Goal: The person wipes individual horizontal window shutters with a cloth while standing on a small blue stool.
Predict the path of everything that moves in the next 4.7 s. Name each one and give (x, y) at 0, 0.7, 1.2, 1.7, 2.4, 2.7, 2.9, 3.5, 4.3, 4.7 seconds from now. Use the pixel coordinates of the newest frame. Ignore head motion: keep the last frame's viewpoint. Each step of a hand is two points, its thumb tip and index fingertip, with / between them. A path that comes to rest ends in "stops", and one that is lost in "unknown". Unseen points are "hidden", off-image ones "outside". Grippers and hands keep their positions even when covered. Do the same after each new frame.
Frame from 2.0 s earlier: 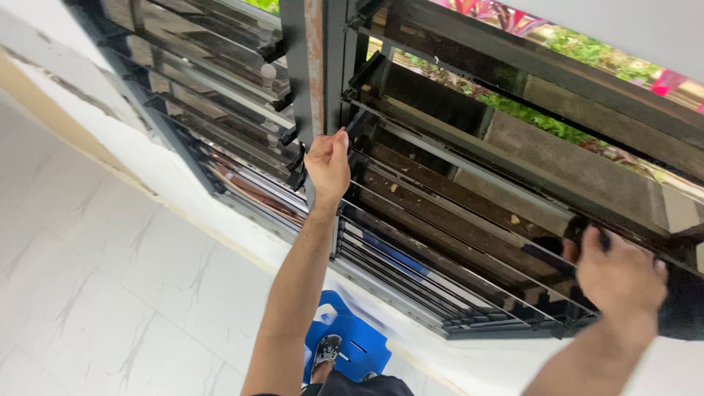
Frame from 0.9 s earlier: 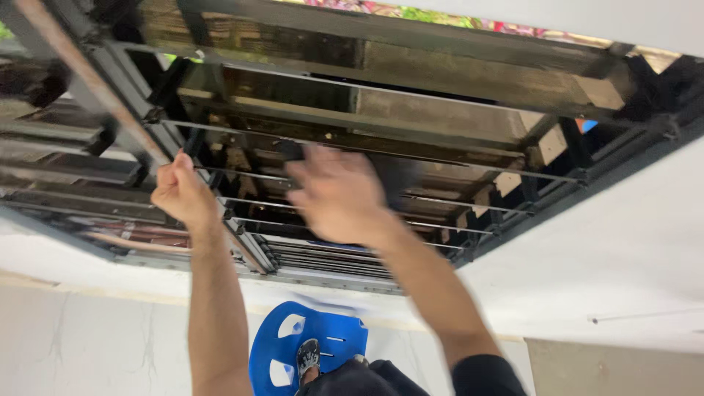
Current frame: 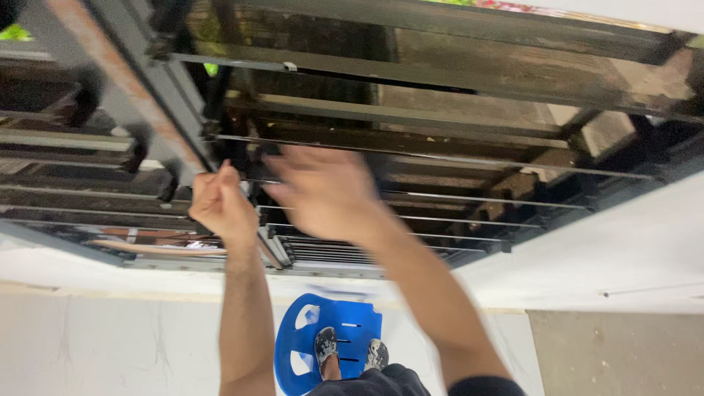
dark grey and blue cloth: (341, 176) (316, 173) (521, 192) (493, 202) (488, 198) (411, 188) (325, 175) (419, 191) (586, 271) (453, 293)
left hand: (229, 170)/(235, 175) (237, 170)/(239, 166) (234, 171)/(233, 166) (234, 173)/(234, 168) (240, 172)/(238, 164) (241, 171)/(240, 166) (240, 172)/(242, 168) (241, 174)/(242, 168) (237, 202)/(240, 196) (318, 263)/(321, 263)
right hand: (292, 193)/(291, 166) (234, 169)/(250, 145) (437, 176)/(459, 180) (426, 181)/(437, 170) (412, 177)/(432, 183) (355, 190)/(356, 185) (262, 190)/(261, 155) (356, 190)/(363, 182) (616, 299)/(596, 280) (479, 285)/(463, 270)

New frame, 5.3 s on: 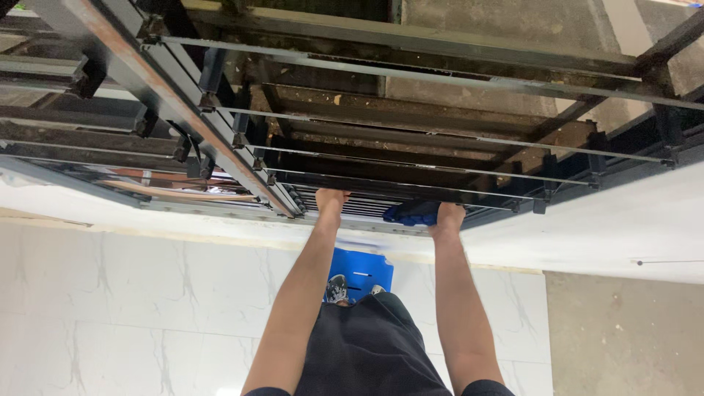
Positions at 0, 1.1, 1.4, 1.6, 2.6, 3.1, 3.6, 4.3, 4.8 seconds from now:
dark grey and blue cloth: (416, 212) (482, 274) (462, 249) (447, 236) (448, 277) (445, 217) (467, 216) (464, 217) (371, 205)
linked set of glass window louvers: (372, 207) (384, 201) (390, 201) (391, 199) (388, 211) (368, 209) stops
left hand: (342, 178)/(347, 183) (346, 174)/(349, 178) (350, 170)/(355, 174) (354, 166)/(357, 168) (353, 193)/(352, 198) (313, 215)/(327, 215) (266, 201)/(272, 201) (278, 192)/(277, 190) (278, 191)/(276, 189)
right hand: (452, 184)/(447, 183) (489, 240)/(483, 244) (475, 218)/(476, 234) (464, 203)/(471, 209) (460, 262)/(452, 260) (415, 222)/(442, 206) (440, 203)/(443, 208) (425, 199)/(425, 201) (354, 206)/(352, 195)

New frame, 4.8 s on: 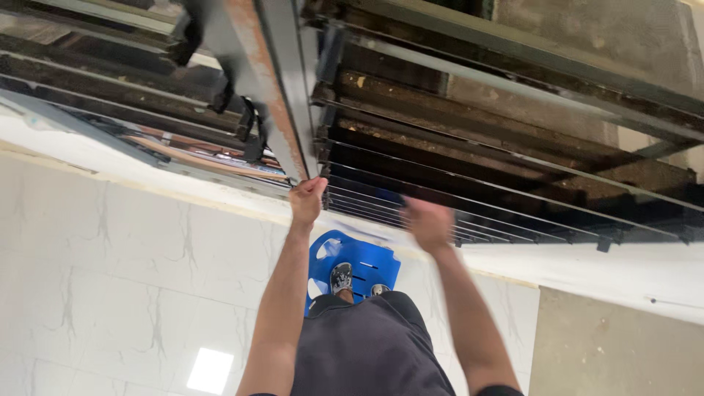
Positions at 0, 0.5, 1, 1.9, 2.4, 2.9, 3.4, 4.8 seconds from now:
dark grey and blue cloth: (424, 211) (382, 203) (481, 232) (510, 235) (474, 230) (410, 214) (471, 229) (362, 191)
right hand: (406, 209)/(404, 197) (333, 199)/(337, 179) (449, 212)/(454, 226) (482, 222)/(488, 211) (464, 253)/(476, 223) (412, 222)/(394, 200) (475, 238)/(463, 214) (336, 182)/(343, 170)

